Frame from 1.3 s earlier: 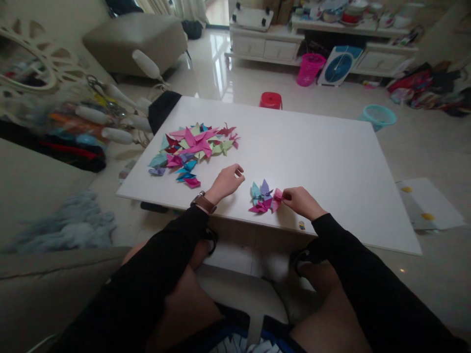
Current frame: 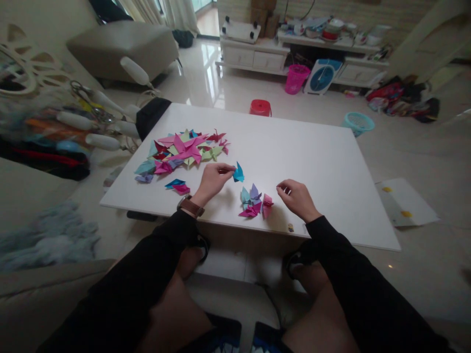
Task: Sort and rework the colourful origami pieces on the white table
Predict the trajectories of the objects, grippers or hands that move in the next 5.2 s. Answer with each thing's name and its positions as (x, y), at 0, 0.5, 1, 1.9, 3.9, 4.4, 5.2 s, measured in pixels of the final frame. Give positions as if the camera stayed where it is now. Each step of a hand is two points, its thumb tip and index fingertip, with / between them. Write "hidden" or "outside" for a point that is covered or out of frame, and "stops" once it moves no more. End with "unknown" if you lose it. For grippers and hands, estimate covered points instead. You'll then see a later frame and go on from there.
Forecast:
bright blue paper crane: (238, 174) (254, 197) (256, 195) (270, 185) (263, 190) stops
magenta paper crane: (163, 168) (163, 168) (163, 168) (163, 168) (163, 168) (167, 160) (175, 144)
left hand: (233, 172)/(235, 171) (255, 193)/(251, 186) (256, 194)/(251, 185) (239, 184)/(243, 176) (200, 187)/(192, 184) unknown
right hand: (278, 189)/(277, 192) (261, 195)/(261, 198) (262, 195)/(262, 198) (275, 187)/(274, 189) (279, 193)/(278, 194) stops

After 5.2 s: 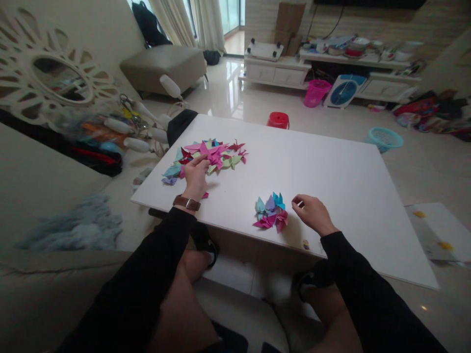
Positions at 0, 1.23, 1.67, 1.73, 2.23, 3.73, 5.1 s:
magenta paper crane: (204, 154) (282, 199) (280, 201) (280, 201) (279, 200) (295, 208) (290, 210)
left hand: (210, 162)/(209, 157) (278, 196)/(277, 192) (278, 199)/(278, 196) (277, 199)/(278, 197) (274, 204)/(275, 193) (259, 193)/(259, 182) (247, 190)/(247, 184)
right hand: (293, 203)/(292, 206) (279, 204)/(285, 195) (277, 205)/(280, 196) (277, 206)/(281, 194) (277, 204)/(282, 197) (300, 206)/(301, 208) (301, 212)/(300, 209)

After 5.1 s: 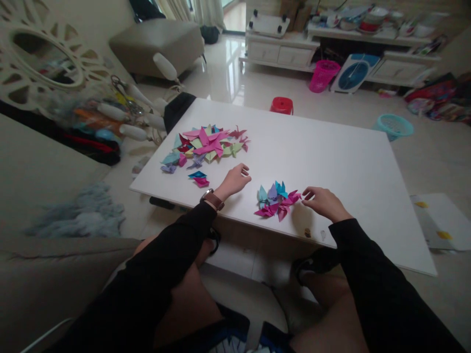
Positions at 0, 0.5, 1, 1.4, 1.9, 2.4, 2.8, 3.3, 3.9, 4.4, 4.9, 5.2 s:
lavender paper crane: (197, 162) (214, 160) (232, 157) (247, 155) (291, 190) (295, 190) (295, 181) (298, 188) (290, 184) (263, 179) (267, 180) (271, 183)
left hand: (248, 179)/(249, 172) (219, 163)/(212, 161) unknown
right hand: (303, 201)/(303, 198) (309, 203)/(308, 200) (314, 207)/(314, 208) (315, 196)/(314, 199) (302, 197)/(299, 196) (299, 192)/(298, 194) (301, 184)/(300, 181) (304, 189)/(303, 185) (300, 191)/(303, 182) (302, 192)/(299, 185) (301, 194)/(297, 188) (302, 194)/(298, 190)

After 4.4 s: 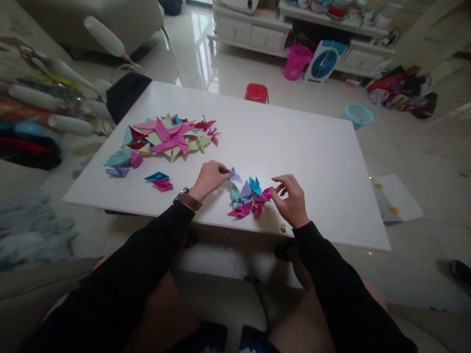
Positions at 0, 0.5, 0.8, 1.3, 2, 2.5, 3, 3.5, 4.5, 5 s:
lavender paper crane: (235, 176) (241, 178) (247, 180) (247, 181) (238, 181) stops
left hand: (229, 174)/(230, 176) (234, 174)/(236, 174) (239, 178)/(240, 177) (240, 179)/(239, 171) (234, 178)/(232, 171) (233, 178)/(233, 172) (235, 178)/(234, 174) (234, 177)/(233, 173) (195, 165)/(189, 159) (188, 160)/(186, 157)
right hand: (274, 189)/(271, 183) (273, 192)/(269, 186) (275, 192)/(270, 187) (271, 190)/(267, 191) (260, 183)/(256, 184) (264, 188)/(259, 188) (264, 190)/(262, 192) (263, 190)/(259, 190) (264, 192)/(264, 193) (262, 191)/(259, 188)

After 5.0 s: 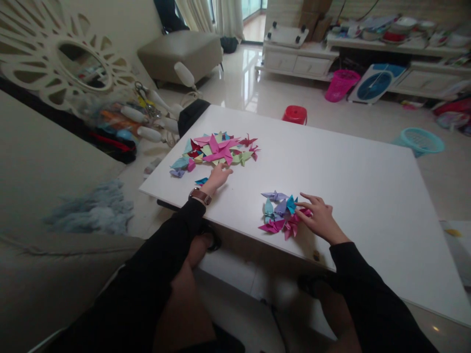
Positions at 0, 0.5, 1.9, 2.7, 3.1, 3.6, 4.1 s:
magenta paper pinwheel: (219, 150) hidden (316, 196) (307, 198) (302, 199) (300, 202) (296, 205)
right hand: (296, 210)/(293, 207) (302, 208)/(300, 206) (324, 193)/(325, 198) (307, 199)/(311, 198) (305, 200)/(304, 199) (300, 202)/(300, 201) (297, 204)/(297, 206)

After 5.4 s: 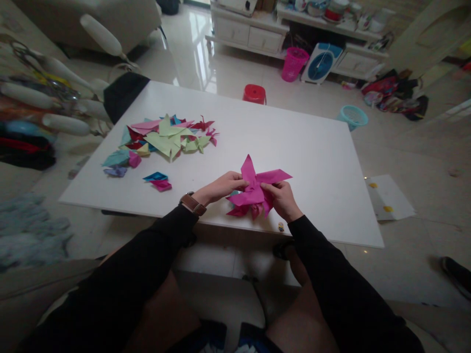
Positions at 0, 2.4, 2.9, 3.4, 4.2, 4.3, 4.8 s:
magenta paper pinwheel: (255, 185) (303, 156) stops
light green paper pinwheel: (169, 137) (169, 137) (169, 137) (188, 121) (250, 172) (255, 176) (263, 180)
left hand: (252, 186)/(249, 191) (217, 155)/(219, 160) (196, 140)/(195, 145) (171, 144)/(195, 154) (249, 175)/(248, 169) (254, 179)/(252, 170) (263, 186)/(257, 176)
right hand: (259, 185)/(260, 184) (257, 135)/(258, 131) (176, 151)/(173, 148) (197, 117)/(195, 118) (264, 189)/(259, 193) (270, 182)/(259, 186) (266, 181)/(269, 179)

